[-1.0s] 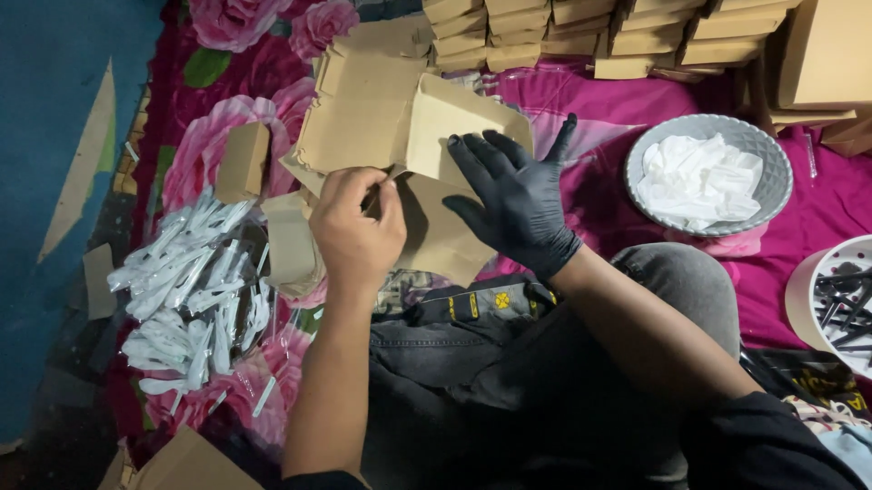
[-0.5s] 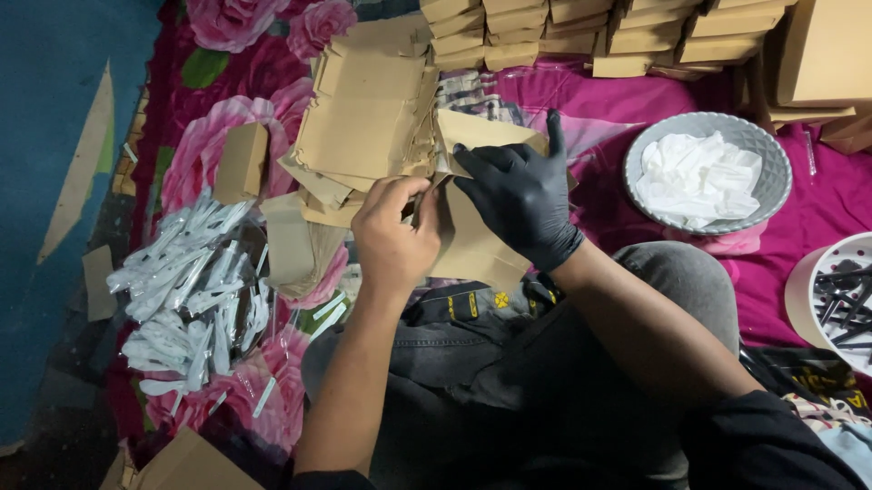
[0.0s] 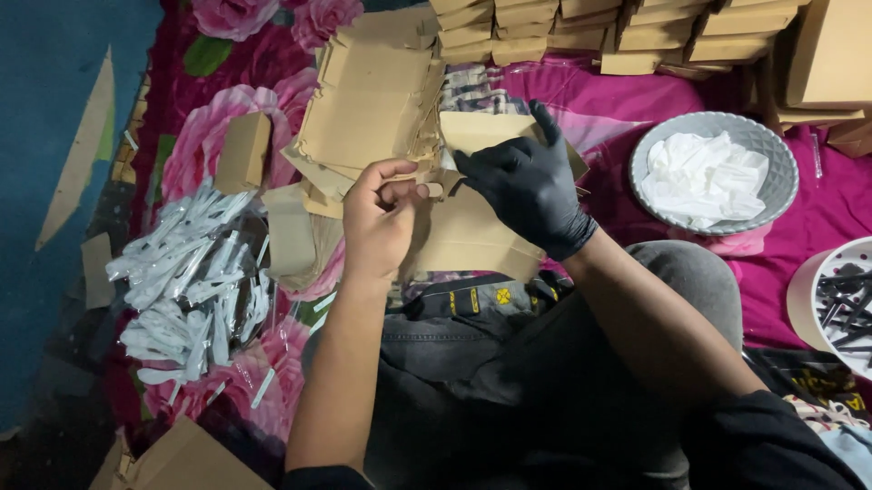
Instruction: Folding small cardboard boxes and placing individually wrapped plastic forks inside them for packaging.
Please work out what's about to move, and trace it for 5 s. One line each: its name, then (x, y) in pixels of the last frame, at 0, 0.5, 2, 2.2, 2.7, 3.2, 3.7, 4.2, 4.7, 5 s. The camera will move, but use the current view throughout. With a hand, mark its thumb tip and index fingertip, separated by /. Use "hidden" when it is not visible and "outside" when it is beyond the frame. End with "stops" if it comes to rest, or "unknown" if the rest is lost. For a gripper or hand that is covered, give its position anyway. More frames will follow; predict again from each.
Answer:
brown cardboard clamshell box: (490, 195) (481, 198) (474, 224) (475, 224) (477, 231) (482, 187) (490, 169) (503, 160) (510, 164) (513, 165)
left hand: (410, 193)/(416, 171) (425, 195)/(411, 178) (434, 206)/(410, 178) (435, 208)/(408, 180) (432, 207)/(413, 185) (438, 197)/(422, 188) (440, 191)/(435, 182) (445, 192)/(436, 180) (446, 194)/(441, 182) (447, 190)/(436, 171)
right hand: (463, 168)/(454, 160) (459, 173)/(439, 184) (451, 191)/(440, 197) (454, 195)/(441, 200) (445, 198)/(444, 201) (456, 197)/(447, 189) (458, 186)/(452, 178) (459, 184)/(451, 174) (450, 192)/(445, 170) (446, 197)/(440, 171)

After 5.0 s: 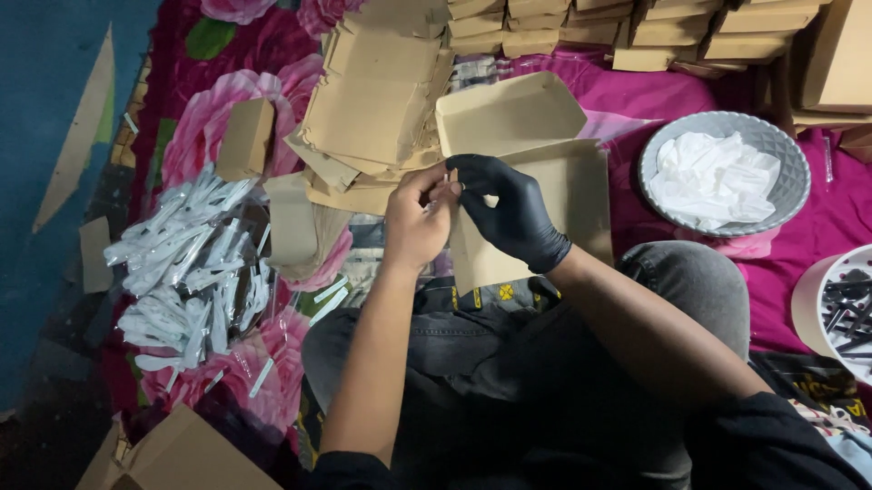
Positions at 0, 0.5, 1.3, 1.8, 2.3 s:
brown cardboard clamshell box: (523, 158) (519, 150) (502, 155) (497, 159) (473, 136)
left hand: (455, 182)/(444, 162) (455, 184)/(453, 169) (440, 199)/(443, 174) stops
right hand: (454, 189)/(449, 162) (452, 189)/(461, 181) (454, 194)/(454, 164) (454, 200)/(452, 166) (445, 205)/(455, 143)

